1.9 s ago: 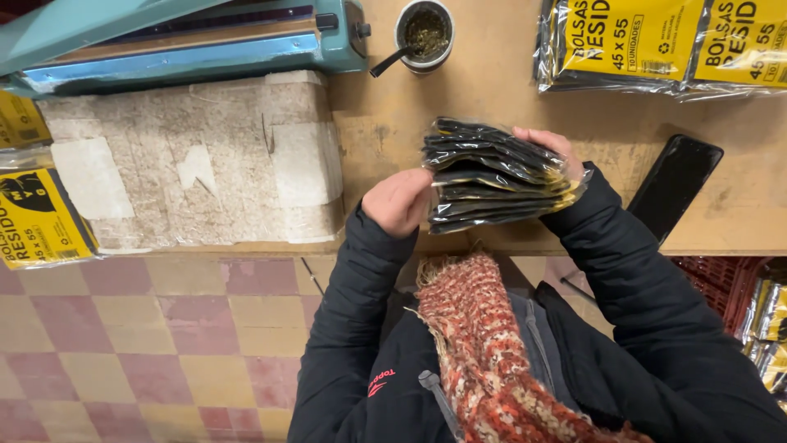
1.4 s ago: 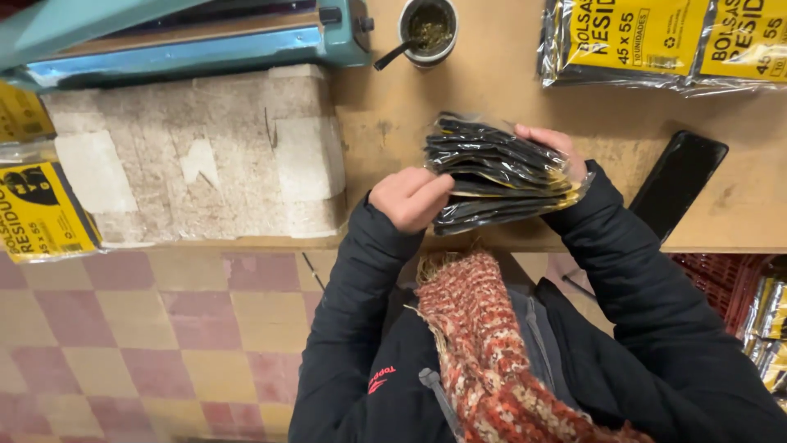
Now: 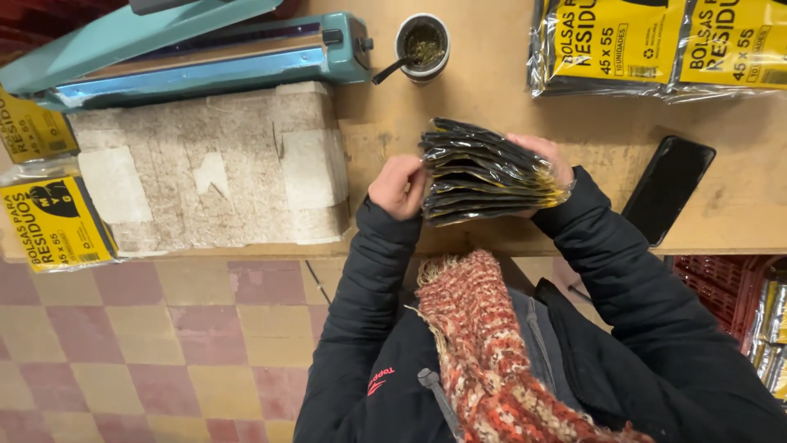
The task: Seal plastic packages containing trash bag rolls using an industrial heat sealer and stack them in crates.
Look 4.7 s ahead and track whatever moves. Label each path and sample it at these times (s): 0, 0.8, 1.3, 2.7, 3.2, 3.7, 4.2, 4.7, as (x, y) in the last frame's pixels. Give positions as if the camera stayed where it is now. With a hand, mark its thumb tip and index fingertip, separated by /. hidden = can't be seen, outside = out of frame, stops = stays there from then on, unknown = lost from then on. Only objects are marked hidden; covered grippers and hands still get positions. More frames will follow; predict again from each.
stack of yellow trash bag packages: (492, 172) (482, 161) (474, 184) outside outside outside outside hidden
left hand: (422, 169)/(420, 162) (411, 148)/(415, 99) (414, 185)/(412, 182) outside outside outside (570, 363)/(645, 350) outside/(401, 435)
right hand: (512, 161)/(499, 154) (496, 184)/(502, 137) (478, 167)/(479, 146) outside outside outside outside (430, 161)/(422, 163)

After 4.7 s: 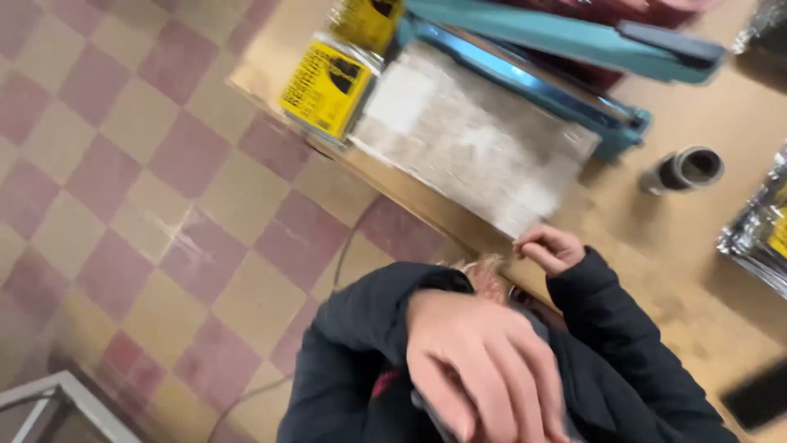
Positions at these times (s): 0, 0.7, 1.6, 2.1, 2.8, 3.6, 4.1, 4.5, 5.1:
teal heat sealer: (535, 59) (535, 59) (535, 59) (535, 59) (535, 59) (652, 116) (648, 128) (644, 133) (640, 137)
yellow trash bag package: (326, 86) (348, 150) (588, 233) (580, 190) (587, 161) (590, 165) (595, 173) stops
yellow trash bag package: (366, 21) (366, 21) (366, 21) (366, 21) (366, 21) (366, 21) (433, 82) (421, 88) (433, 70)
left hand: (458, 420)/(491, 423) (322, 115)/(313, 115) (527, 203)/(531, 197) (542, 147)/(532, 135) (532, 123)/(520, 124) (536, 137)/(528, 136) (396, 84)/(378, 77) (380, 79)/(370, 79) (397, 49)/(392, 42)
right hand: (532, 248)/(524, 247) (521, 220)/(517, 219) (628, 226)/(618, 221) (626, 171)/(626, 167) (641, 135)/(646, 127) (619, 123)/(643, 113) (625, 130)/(649, 120) (627, 130)/(647, 122) (632, 126)/(650, 123)

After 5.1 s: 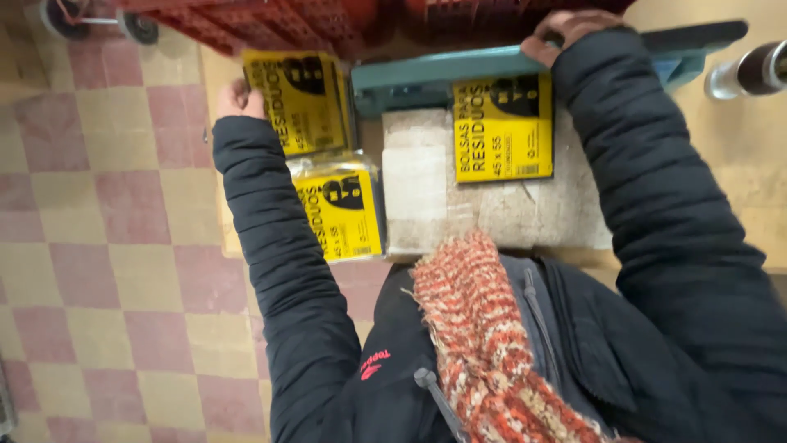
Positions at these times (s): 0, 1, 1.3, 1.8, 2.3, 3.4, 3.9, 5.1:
teal heat sealer: (529, 69) (510, 52) (510, 52) (510, 52) (510, 52) (511, 49) (509, 47) (520, 46)
yellow trash bag package: (503, 129) (546, 130) (665, 176) (693, 160) stops
yellow trash bag package: (295, 101) (429, 195) (484, 192) (487, 137) (491, 113) stops
yellow trash bag package: hidden (302, 108) (302, 108) (302, 108) (302, 108) (299, 100) (299, 108) (355, 169)
left hand: (258, 87)/(251, 81) (369, 216)/(369, 205) (424, 203)/(421, 192) (437, 120)/(432, 120) (441, 90)/(437, 89) (275, 93)/(258, 99) (270, 103)/(263, 110) (292, 188)/(291, 183)
right hand: (525, 46)/(544, 30) (581, 115)/(597, 94) (688, 176)/(711, 172) (535, 104)/(535, 97) (532, 76)/(555, 67) (508, 37)/(521, 19) (507, 37)/(523, 20) (524, 85)/(556, 65)

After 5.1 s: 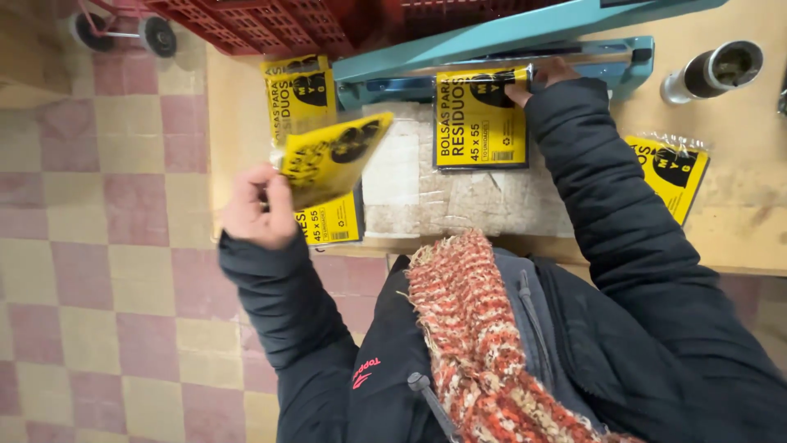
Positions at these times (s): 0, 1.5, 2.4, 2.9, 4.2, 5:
yellow trash bag package: (481, 118) (690, 170) (650, 158) stops
yellow trash bag package: (332, 158) (430, 160) (465, 140) (468, 111) (480, 125) (480, 125)
yellow trash bag package: (330, 219) (330, 219) (330, 219) (330, 219) (316, 204) (322, 204)
left hand: (275, 178)/(274, 173) (435, 133)/(428, 118) (422, 104)/(411, 108) (424, 78)/(411, 85) (276, 169)/(257, 167) (285, 183)/(273, 185)
right hand: (509, 92)/(540, 74) (734, 180)/(755, 171) (511, 110)/(526, 89) (515, 70)/(512, 52) (495, 47)/(505, 39) (497, 46)/(508, 39)

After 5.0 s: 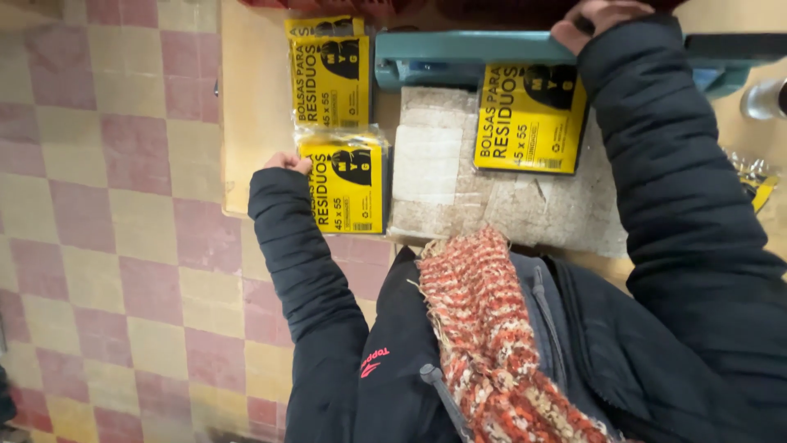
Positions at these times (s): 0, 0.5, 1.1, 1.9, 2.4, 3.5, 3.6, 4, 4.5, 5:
teal heat sealer: (561, 52) (573, 33) (573, 33) (573, 33) (573, 33) (566, 44) (565, 44) (569, 44) (576, 42) (577, 49)
yellow trash bag package: (530, 117) (529, 103) (661, 145) (753, 177) stops
yellow trash bag package: (344, 187) (345, 168) (448, 141) (520, 127) (523, 109) (531, 106) (531, 106) (531, 106) (531, 106) (525, 102)
yellow trash bag package: (332, 81) (332, 81) (332, 81) (332, 81) (332, 81) (324, 78) (324, 78) (328, 81) (334, 68) (302, 74)
left hand: (306, 161)/(293, 162) (304, 140)/(300, 134) (367, 143)/(362, 140) (465, 81)/(458, 82) (463, 65)/(449, 71) (298, 72)/(277, 75) (296, 65)/(276, 68) (296, 60)/(278, 62) (300, 54)/(285, 49) (260, 84)/(257, 83)
right hand: (559, 27)/(572, 20) (568, 89)/(574, 89) (700, 146)/(720, 134) (562, 75)/(569, 70) (558, 47)/(580, 44) (549, 36)/(565, 16) (549, 34)/(563, 14) (554, 35)/(567, 16) (564, 22)/(578, 7) (550, 97)/(570, 79)

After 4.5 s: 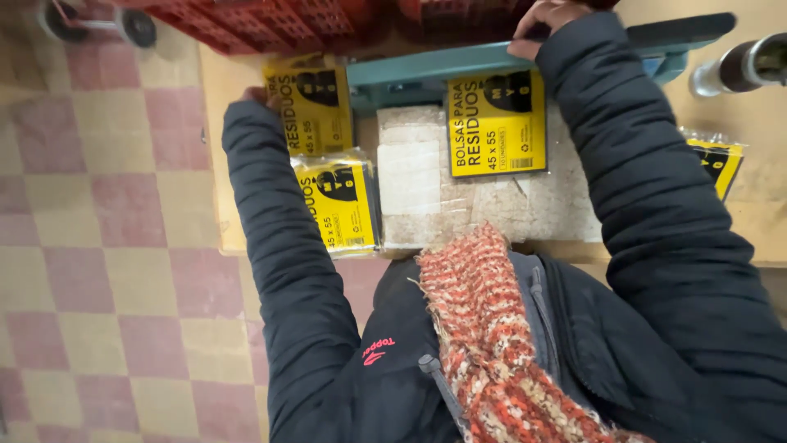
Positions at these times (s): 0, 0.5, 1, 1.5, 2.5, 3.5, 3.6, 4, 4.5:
teal heat sealer: (523, 64) (518, 71) (518, 71) (518, 71) hidden (507, 45) (507, 44) (514, 45) (512, 61)
yellow trash bag package: (498, 123) (489, 121) (671, 172) (708, 150) stops
yellow trash bag package: (307, 108) (267, 119) (466, 194) (486, 162) (482, 115) stops
yellow trash bag package: hidden (311, 109) (311, 109) (311, 109) (311, 109) (295, 91) (294, 91) (285, 87) (257, 92)
left hand: (274, 99)/(260, 96) (231, 133)/(229, 133) (399, 198)/(397, 194) (434, 150)/(434, 147) (434, 93)/(427, 93) (264, 94)/(245, 98) (263, 97)/(247, 99) (240, 82)/(240, 87) (227, 95)/(223, 96)
right hand: (511, 46)/(522, 33) (512, 114)/(528, 95) (701, 164)/(720, 148) (549, 134)/(541, 126) unknown

